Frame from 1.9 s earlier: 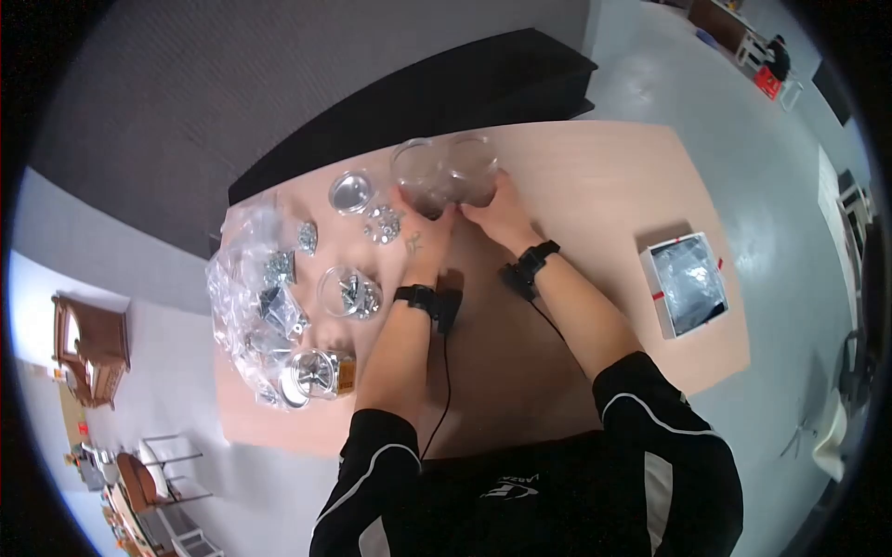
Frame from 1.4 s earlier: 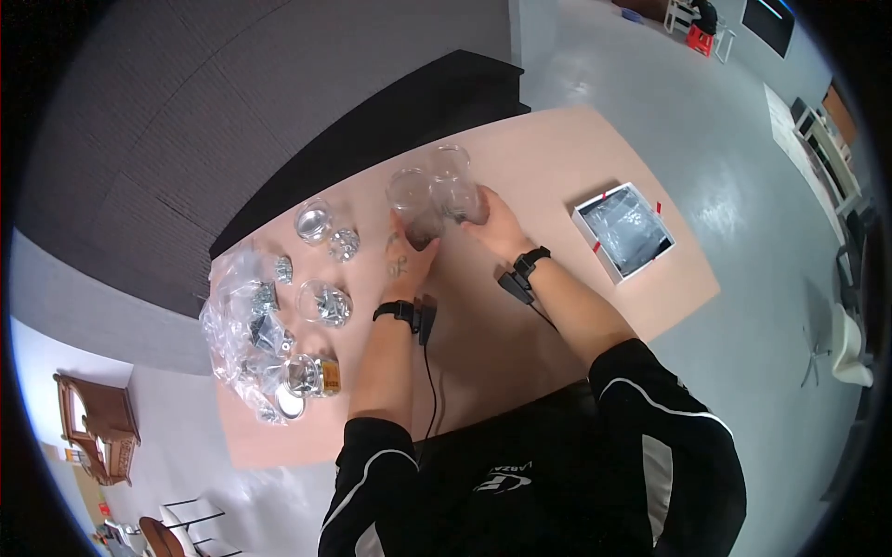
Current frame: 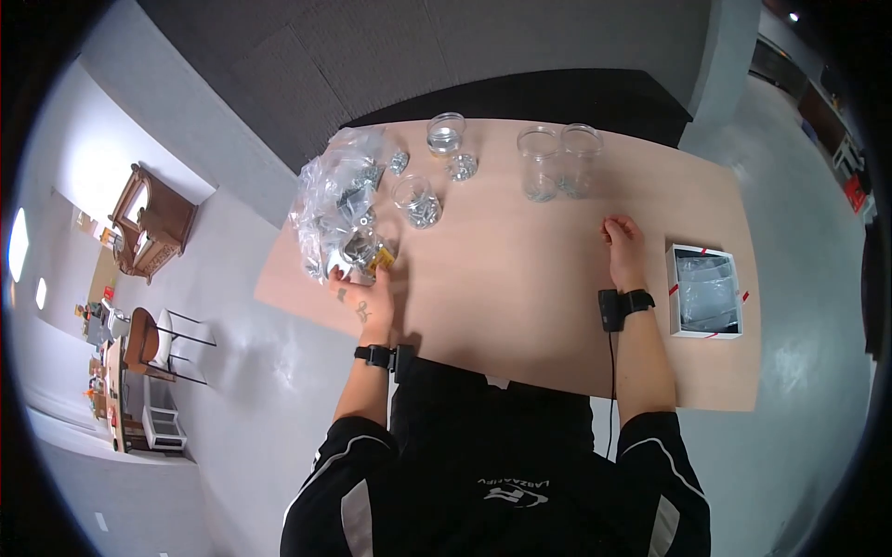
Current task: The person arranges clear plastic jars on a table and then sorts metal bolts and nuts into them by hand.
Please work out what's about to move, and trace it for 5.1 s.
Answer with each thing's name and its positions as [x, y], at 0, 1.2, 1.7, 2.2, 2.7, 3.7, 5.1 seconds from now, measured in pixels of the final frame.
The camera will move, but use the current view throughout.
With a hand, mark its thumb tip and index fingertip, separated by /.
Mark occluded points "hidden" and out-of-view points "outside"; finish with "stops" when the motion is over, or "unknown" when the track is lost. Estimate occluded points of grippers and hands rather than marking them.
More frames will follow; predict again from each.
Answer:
clear jar with yellow label: [367, 252] [437, 204] [454, 199] [438, 193] [440, 198] stops
short clear jar of bolts: [417, 202] [473, 182] [494, 179] stops
bunch of metal bolts: [365, 251] [436, 202] [455, 196] [437, 190] [438, 197] stops
left hand: [375, 268]/[330, 267] [448, 223]/[416, 190] [467, 221]/[432, 182] [453, 210]/[413, 184] [451, 219]/[413, 190] stops

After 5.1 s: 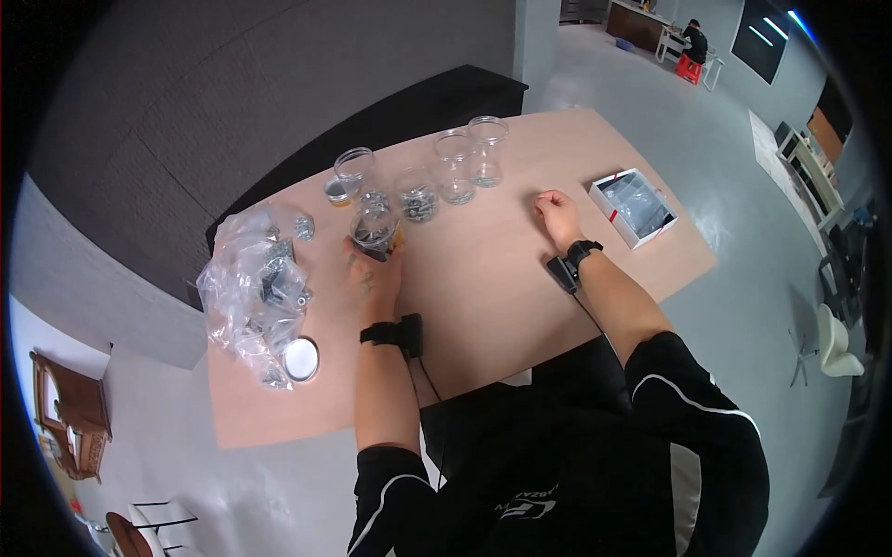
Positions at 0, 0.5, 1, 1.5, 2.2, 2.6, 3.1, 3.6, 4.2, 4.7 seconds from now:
clear jar with yellow label: [375, 233] [379, 230] [374, 255] [371, 274] [371, 259] [371, 269] [373, 257] [372, 248] stops
bunch of metal bolts: [374, 234] [378, 231] [371, 254] [366, 273] [370, 259] [367, 268] [370, 258] stops
left hand: [399, 248]/[345, 236] [401, 243]/[347, 235] [401, 249]/[346, 240] [398, 267]/[343, 249] [402, 253]/[348, 240] [401, 263]/[344, 248] [402, 252]/[347, 241] [404, 282]/[344, 267] [348, 367]/[315, 364] [273, 433]/[276, 433]
right hand: [536, 199]/[533, 201] [536, 198]/[533, 201] [515, 196]/[513, 197] [519, 197]/[517, 198] [518, 204]/[516, 206] [519, 205]/[516, 206] [519, 205]/[516, 206] [514, 204]/[513, 207] stops

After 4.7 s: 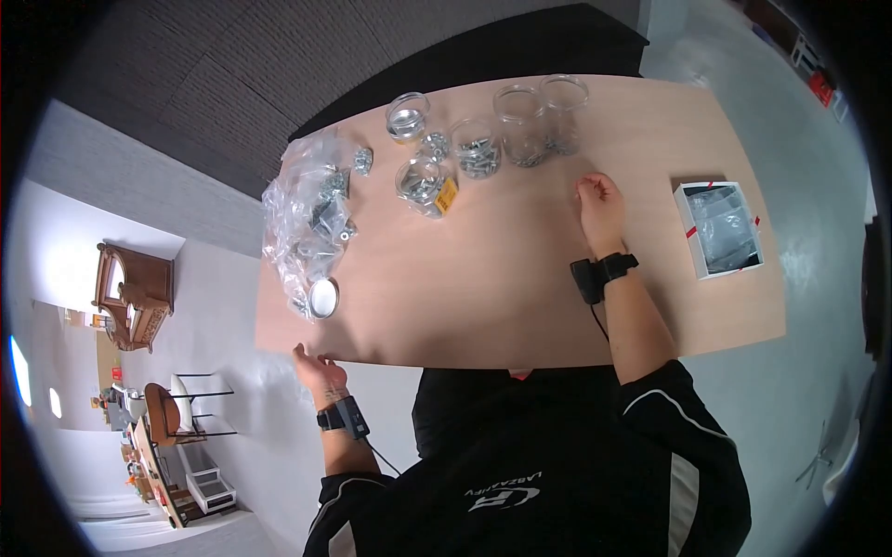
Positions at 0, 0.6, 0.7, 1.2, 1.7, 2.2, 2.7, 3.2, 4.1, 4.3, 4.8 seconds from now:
clear jar with yellow label: [426, 187] [426, 187] [426, 187] [426, 187] [426, 187] [433, 192] [463, 203] [476, 217] [491, 232] stops
bunch of metal bolts: [425, 189] [425, 189] [425, 189] [425, 189] [425, 189] [429, 192] [463, 205] [476, 219] [485, 239] stops
left hand: [297, 344]/[303, 342] [324, 335]/[342, 327] [325, 337]/[343, 329] [345, 352]/[359, 337] [315, 362]/[310, 365] [438, 194]/[397, 191] [471, 225]/[422, 190] [480, 234]/[437, 192] [497, 246]/[452, 208] [497, 251]/[464, 212] [504, 256]/[459, 196]
right hand: [581, 180]/[578, 181] [579, 180]/[577, 180] [579, 179]/[577, 179] [590, 182]/[588, 182] [591, 179]/[588, 180] [597, 179]/[595, 181] [576, 187]/[571, 184] [522, 173]/[505, 176] [505, 182]/[484, 187] stops

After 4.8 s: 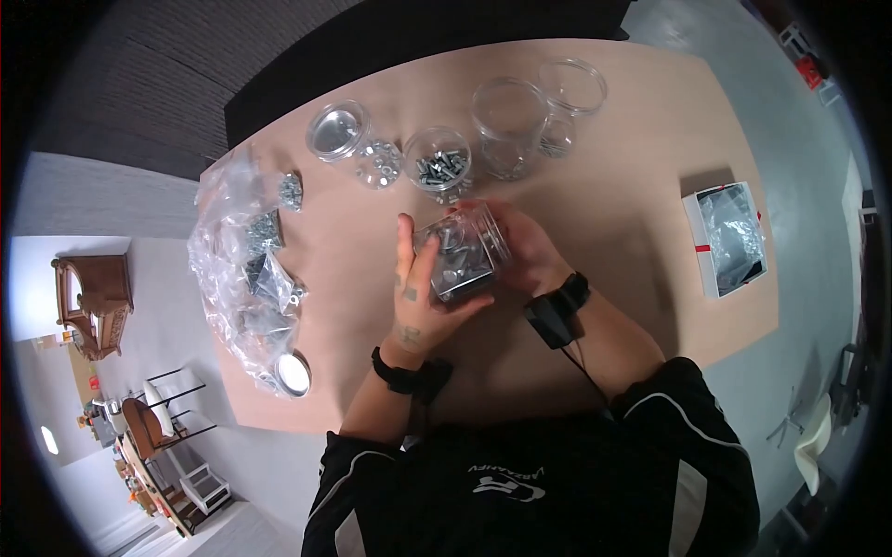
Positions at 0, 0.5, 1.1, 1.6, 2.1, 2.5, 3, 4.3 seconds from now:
clear jar with yellow label: [463, 255] [474, 260] [463, 266] [470, 248] [480, 236] [438, 242] [355, 241] [393, 229]
bunch of metal bolts: [459, 265] [462, 272] [465, 261] [473, 250] [486, 239] [492, 234] [495, 226] [522, 207]
left hand: [486, 298]/[425, 237] [477, 289]/[417, 239] [474, 304]/[416, 255] [496, 282]/[439, 222] [493, 267]/[476, 202] [446, 288]/[393, 198] [375, 272]/[326, 252] [409, 265]/[370, 234]
right hand: [490, 198]/[458, 208] [492, 200]/[454, 212] [477, 216]/[446, 222] [472, 232]/[452, 221] [489, 204]/[464, 204] [496, 199]/[475, 204] [507, 191]/[492, 200] [523, 186]/[526, 186]

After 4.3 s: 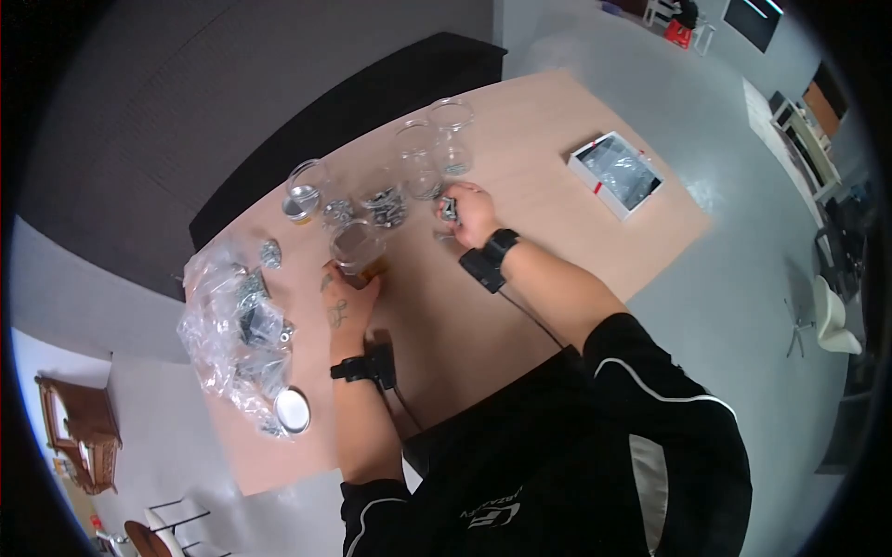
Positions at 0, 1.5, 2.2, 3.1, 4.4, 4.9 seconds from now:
bunch of metal bolts: [449, 210] [422, 224] [422, 225] [430, 236] stops
right hand: [444, 193]/[445, 191] [410, 231]/[411, 224] [410, 238]/[412, 225] [440, 254]/[445, 221] [437, 215]/[437, 207] [451, 188]/[446, 190]

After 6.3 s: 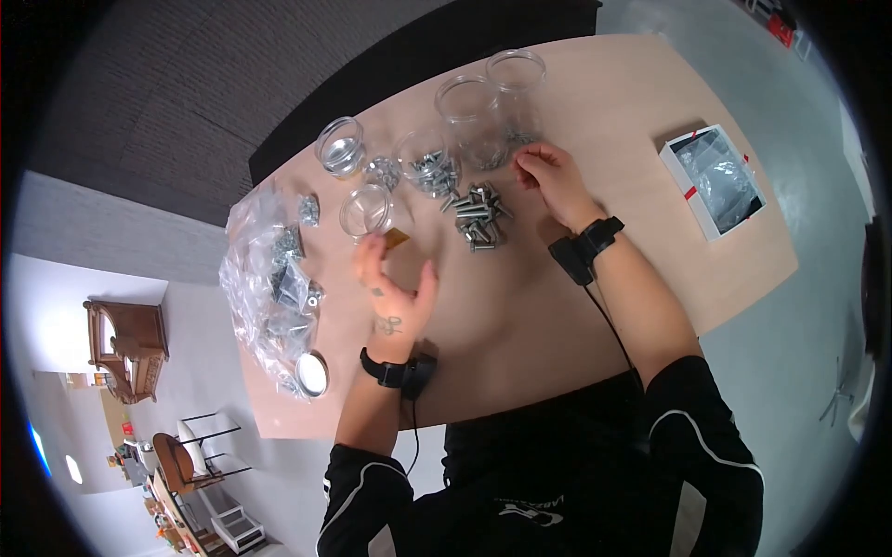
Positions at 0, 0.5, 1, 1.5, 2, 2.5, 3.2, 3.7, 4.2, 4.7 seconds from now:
clear jar with yellow label: [375, 217] [345, 221] [319, 226] stops
tall clear plastic jar for nuts: [357, 153] [357, 153] [356, 152] [361, 184] [402, 239] [416, 232] [424, 230] [428, 231] [414, 228] [402, 250]
bunch of metal nuts: [381, 174] [381, 174] [379, 168] [387, 201] [388, 263] [404, 250] [425, 233] [443, 230] stops
left hand: [424, 264]/[371, 236] [423, 237]/[373, 212] [389, 170]/[326, 168] [393, 197]/[352, 184] [409, 261]/[363, 224] [398, 259]/[388, 217] [405, 251]/[402, 205] [391, 244]/[407, 199] [402, 263]/[382, 212] [395, 273]/[354, 227]

